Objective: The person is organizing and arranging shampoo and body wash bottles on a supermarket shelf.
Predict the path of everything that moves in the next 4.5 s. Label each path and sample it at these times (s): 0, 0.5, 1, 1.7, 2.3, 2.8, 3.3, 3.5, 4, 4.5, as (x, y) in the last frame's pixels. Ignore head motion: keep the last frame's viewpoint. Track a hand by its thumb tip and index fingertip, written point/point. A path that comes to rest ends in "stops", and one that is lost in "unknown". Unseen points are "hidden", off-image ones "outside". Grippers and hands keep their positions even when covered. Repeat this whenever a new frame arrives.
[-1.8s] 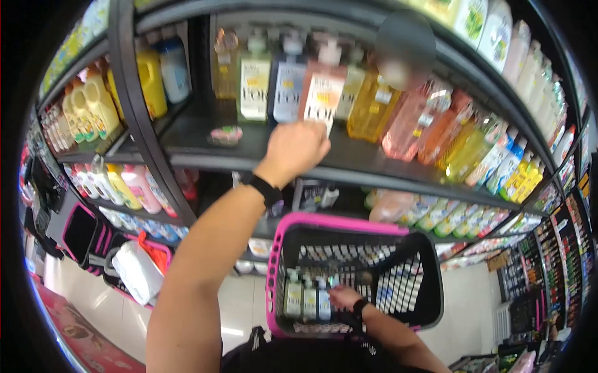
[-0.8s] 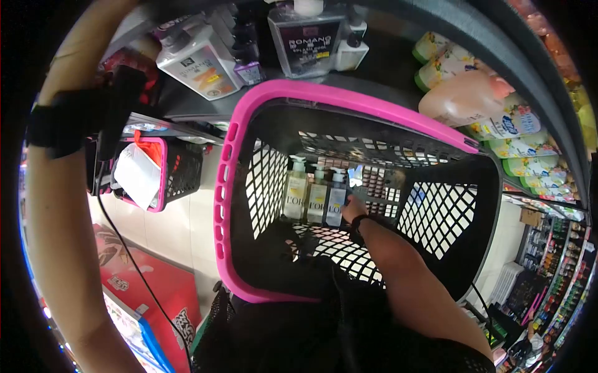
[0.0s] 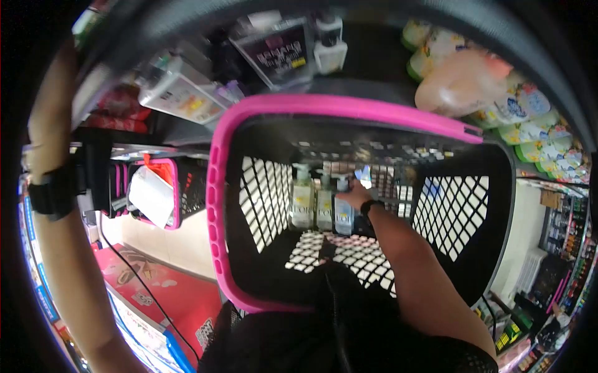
blue L'OR pump bottle: (344, 210) (344, 213) (332, 226) (315, 342) outside outside hidden hidden hidden hidden
right hand: (336, 197)/(349, 185) (334, 210)/(343, 191) (332, 238)/(340, 220) (312, 364)/(346, 323) unknown

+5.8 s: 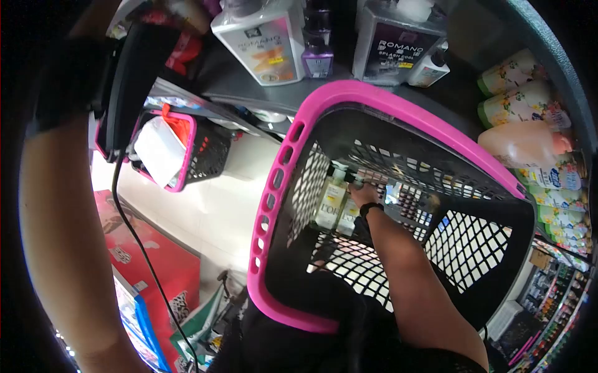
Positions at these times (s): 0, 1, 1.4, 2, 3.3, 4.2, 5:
green L'OR pump bottle: (349, 213) (353, 225) (359, 217) (367, 347) hidden hidden hidden
right hand: (350, 188)/(361, 192) (343, 221)/(363, 219) (343, 216)/(361, 216) outside/(464, 322) unknown

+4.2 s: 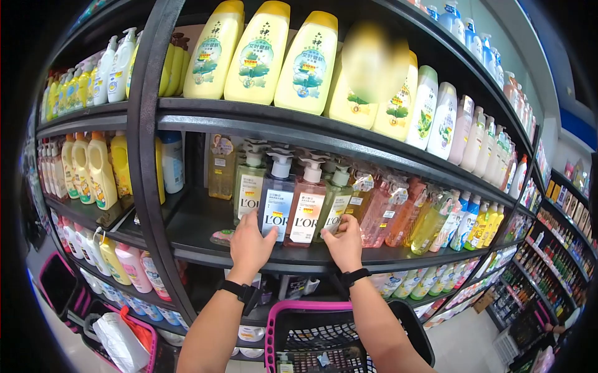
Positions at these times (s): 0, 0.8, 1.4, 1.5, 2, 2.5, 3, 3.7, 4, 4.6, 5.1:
right hand: (325, 231)/(343, 217) (330, 205)/(337, 185) (355, 176)/(363, 159) (348, 175)/(353, 158) (340, 166)/(340, 157) (340, 165)/(339, 155) (335, 176)/(346, 161) (339, 182)/(351, 169) (340, 183)/(352, 181) (337, 184)/(345, 179) (334, 191)/(342, 182)

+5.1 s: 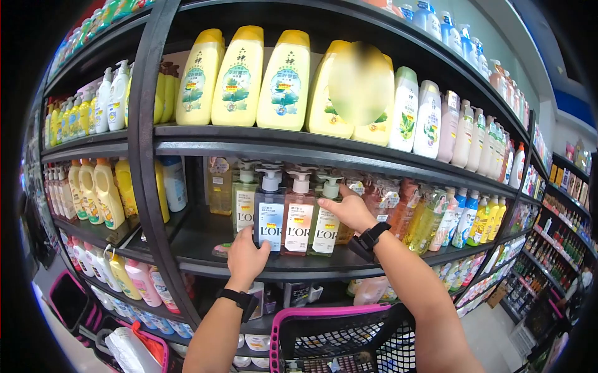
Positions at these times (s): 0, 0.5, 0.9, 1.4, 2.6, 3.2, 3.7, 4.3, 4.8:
left hand: (265, 242)/(253, 228) (258, 239)/(247, 227) (258, 240)/(247, 228) (258, 241)/(247, 228) (263, 241)/(249, 227) (256, 230)/(231, 214) (255, 233)/(231, 216) (244, 224)/(228, 217) (230, 225)/(220, 221)
right hand: (322, 200)/(331, 191) (321, 205)/(330, 192) (313, 236)/(325, 220) (316, 219)/(332, 209) (309, 238)/(314, 233) (315, 239)/(326, 220) (324, 238)/(328, 230) (321, 239)/(321, 239) (303, 316)/(305, 316)

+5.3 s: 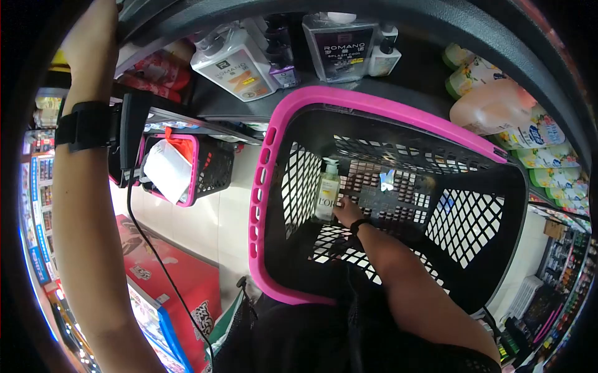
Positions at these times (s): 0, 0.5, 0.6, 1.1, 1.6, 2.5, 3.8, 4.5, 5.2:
light green L'OR pump bottle: (327, 195) (330, 191) (328, 191) (329, 199) (345, 213) (271, 343) hidden outside hidden
right hand: (334, 207)/(340, 203) (321, 192)/(331, 190) (324, 189)/(333, 189) (319, 208)/(329, 209) (343, 226)/(349, 204) (277, 327)/(279, 268) (322, 198)/(319, 197) (340, 199)/(341, 205) (323, 201)/(332, 196)

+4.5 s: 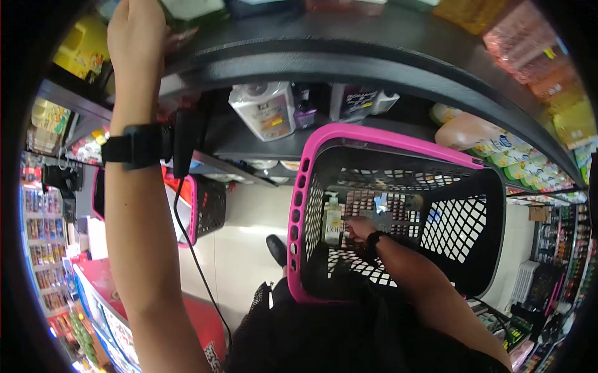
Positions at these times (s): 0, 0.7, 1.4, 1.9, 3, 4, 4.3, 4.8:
light green L'OR pump bottle: (194, 9) hidden hidden hidden hidden hidden outside outside
light green L'OR pump bottle: (333, 222) (333, 222) (333, 222) (333, 222) (331, 215) (333, 221) (353, 221) (355, 227)
left hand: outside outside outside outside outside outside outside/(153, 2) outside/(159, 2)
right hand: (347, 221)/(347, 227) (328, 226)/(334, 222) (328, 220)/(336, 220) (334, 218)/(338, 219) (327, 219)/(332, 219) (333, 224)/(331, 226) (356, 227)/(355, 226) (363, 254)/(353, 231)

